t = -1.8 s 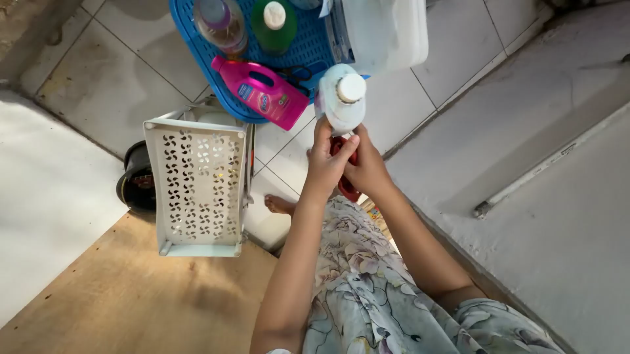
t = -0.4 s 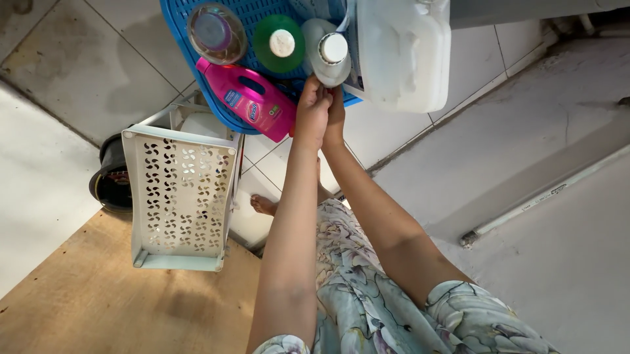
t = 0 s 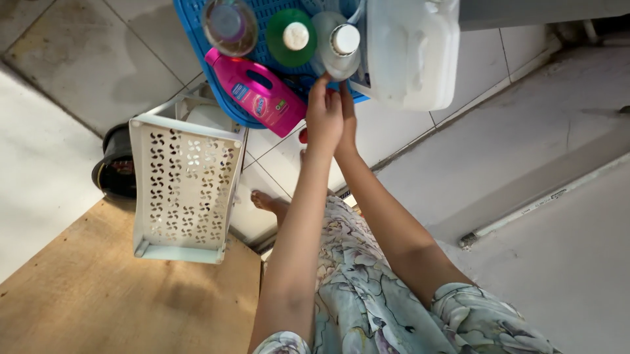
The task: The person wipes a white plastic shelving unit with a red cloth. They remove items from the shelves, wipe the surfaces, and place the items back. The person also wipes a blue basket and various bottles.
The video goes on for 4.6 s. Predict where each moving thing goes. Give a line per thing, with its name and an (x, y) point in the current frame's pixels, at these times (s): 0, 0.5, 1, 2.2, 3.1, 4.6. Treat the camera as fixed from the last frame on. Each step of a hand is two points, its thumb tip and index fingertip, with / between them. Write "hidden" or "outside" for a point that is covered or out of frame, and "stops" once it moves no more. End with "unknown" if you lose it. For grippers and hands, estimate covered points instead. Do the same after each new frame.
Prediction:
red cloth: (303, 136) (273, 175) hidden (268, 209) (294, 275) (354, 123)
small translucent bottle with white cap: (337, 47) (356, 36) stops
yellow bottle: hidden hidden hidden (253, 189) (287, 240) (270, 99)
left hand: (333, 92)/(330, 72) (248, 203)/(223, 191) (235, 206)/(212, 193) (235, 215)/(209, 196) (291, 243)/(278, 222) (315, 110)/(284, 87)
right hand: (325, 105)/(343, 83) (272, 173)/(261, 161) (230, 185)/(231, 174) (274, 200)/(259, 193) (310, 259)/(294, 239) (365, 116)/(352, 122)

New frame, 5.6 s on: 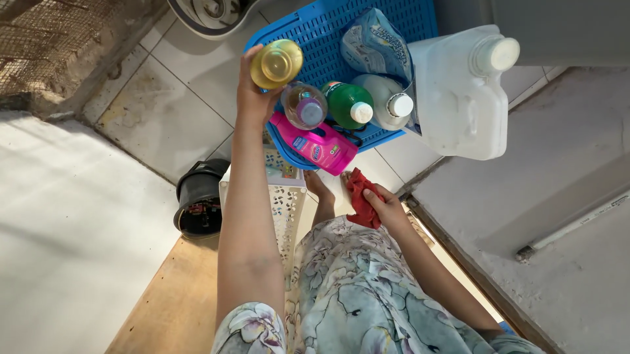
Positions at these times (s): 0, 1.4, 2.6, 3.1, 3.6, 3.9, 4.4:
red cloth: (362, 199) hidden hidden (280, 163) (304, 169) (317, 165) (374, 155)
white jug with side handle: hidden hidden hidden hidden (287, 165) (303, 167) (354, 159)
left hand: (289, 87)/(261, 48) (282, 169)/(277, 164) (278, 162)/(258, 156) (269, 164)/(276, 162) (267, 176)/(268, 166) (313, 179)/(308, 168) (344, 173)/(335, 157)
right hand: (366, 191)/(361, 190) (275, 152)/(271, 138) (259, 147)/(253, 141) (266, 159)/(264, 148) (293, 173)/(289, 159) (307, 164)/(309, 142) (393, 154)/(377, 138)

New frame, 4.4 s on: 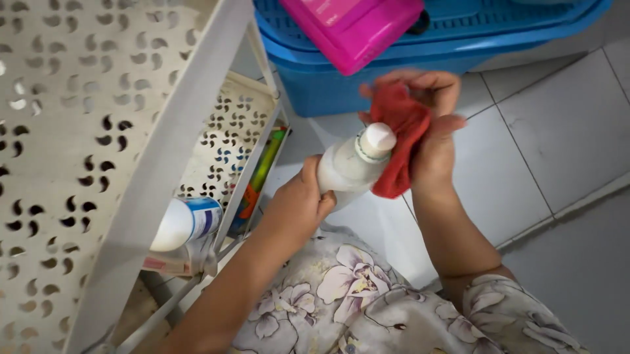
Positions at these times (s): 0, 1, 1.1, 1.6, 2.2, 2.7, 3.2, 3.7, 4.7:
red cloth: (399, 133) (469, 213) (513, 150) (436, 197) (498, 130) (519, 117) (528, 122) (520, 130) outside
white jug with side handle: (351, 165) (425, 160) (433, 159) (422, 137) (416, 163) (428, 156) (431, 116) (517, 44) outside
left hand: (331, 189)/(318, 158) (404, 132)/(426, 84) (426, 136)/(449, 94) (414, 120)/(421, 83) (412, 139)/(435, 100) (426, 151)/(448, 113) (428, 133)/(418, 100) (520, 107)/(492, 37) outside
right hand: (451, 121)/(409, 96) (428, 169)/(469, 131) (468, 152)/(508, 111) (398, 197)/(456, 152) (485, 159)/(475, 116) (497, 118)/(507, 114) (442, 145)/(456, 127) (455, 134)/(513, 87) outside

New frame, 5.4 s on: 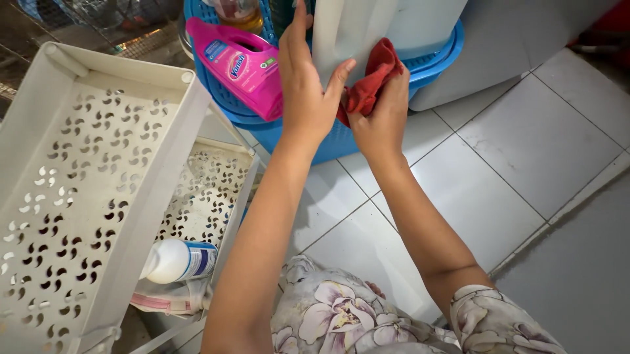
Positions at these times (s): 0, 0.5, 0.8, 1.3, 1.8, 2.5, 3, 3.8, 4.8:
red cloth: (370, 84) (321, 172) (220, 224) (168, 256) (269, 215) (363, 185) (364, 179) (244, 237) (341, 220)
white jug with side handle: (349, 34) (332, 72) (332, 72) hidden hidden hidden hidden hidden hidden
white bottle with blue cap: (179, 261) (179, 261) (179, 261) (204, 244) (235, 223) (352, 178) (364, 171) (335, 190) (335, 190)
white cloth with pink stripe: (169, 297) (169, 297) (169, 297) (169, 297) (169, 297) (169, 297) (169, 297) (169, 297) (293, 239)
left hand: (354, 58)/(300, 10) (280, 206)/(268, 195) (231, 270)/(215, 261) (208, 241)/(163, 242) (267, 231)/(214, 210) (343, 212)/(328, 179) (310, 205)/(309, 187) (264, 305)/(267, 296) (317, 231)/(312, 230)
right hand: (349, 89)/(380, 54) (302, 175)/(310, 159) (218, 243)/(212, 213) (151, 259)/(144, 225) (221, 245)/(233, 215) (346, 186)/(352, 172) (352, 180)/(367, 170) (240, 258)/(234, 230) (341, 230)/(329, 211)

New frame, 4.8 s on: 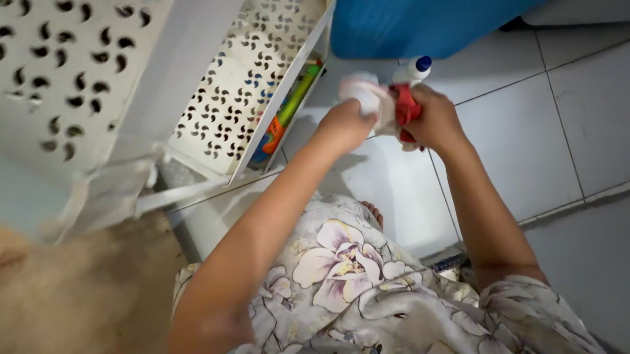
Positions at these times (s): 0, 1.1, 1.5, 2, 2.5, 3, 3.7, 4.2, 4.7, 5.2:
red cloth: (406, 110) (336, 81) (394, 90) (400, 116) (398, 122) (379, 93) (388, 130) (307, 88) (304, 101) (298, 98)
white cloth with pink stripe: (369, 101) (390, 114) stops
plastic cup with a small brush in it: hidden hidden (334, 50) (355, 89) (361, 80) (359, 91) (364, 59) (359, 57) stops
left hand: (378, 111)/(366, 109) (319, 121)/(331, 93) (309, 123)/(296, 81) (340, 111)/(335, 97) (345, 100)/(342, 80) (339, 96)/(347, 91) (351, 82)/(346, 64) (280, 106)/(275, 99) (275, 104)/(267, 91) (287, 108)/(281, 88)
right hand: (399, 122)/(395, 94) (292, 70)/(294, 65) (344, 98)/(341, 93) (364, 125)/(361, 110) (397, 129)/(400, 109) (377, 87)/(367, 90) (383, 124)/(387, 121) (310, 100)/(310, 78) (269, 72)/(265, 62) (288, 82)/(285, 69)

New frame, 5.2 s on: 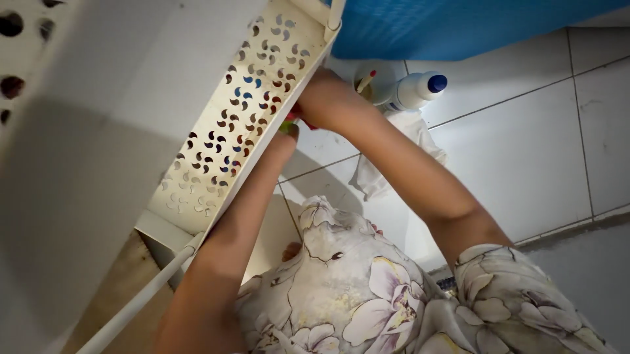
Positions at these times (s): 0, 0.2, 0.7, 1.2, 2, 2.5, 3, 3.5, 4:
red cloth: (303, 117) (326, 101) (436, 71) (382, 162) (288, 112) (308, 93) (294, 93) (411, 156) (395, 123)
green and orange water squirter: (287, 126) (304, 119) (371, 113) (385, 137) (415, 148) stops
blue oval scrub brush: hidden hidden hidden hidden hidden hidden (281, 104) (391, 153) (402, 162)
red and white toothbrush: hidden hidden hidden (294, 85) hidden hidden hidden (410, 124) (392, 98)
left hand: (289, 120)/(282, 96) (310, 129)/(295, 105) (368, 136)/(353, 121) (365, 155)/(365, 141) (278, 128)/(275, 122) (271, 130)/(268, 123) (263, 114)/(262, 107) (369, 165)/(361, 139) (342, 137)/(342, 127)
right hand: (292, 100)/(288, 84) (317, 96)/(321, 65) (438, 54)/(416, 41) (365, 174)/(370, 143) (304, 115)/(293, 97) (255, 78)/(263, 63) (285, 104)/(296, 88) (400, 163)/(411, 148) (392, 143)/(409, 136)

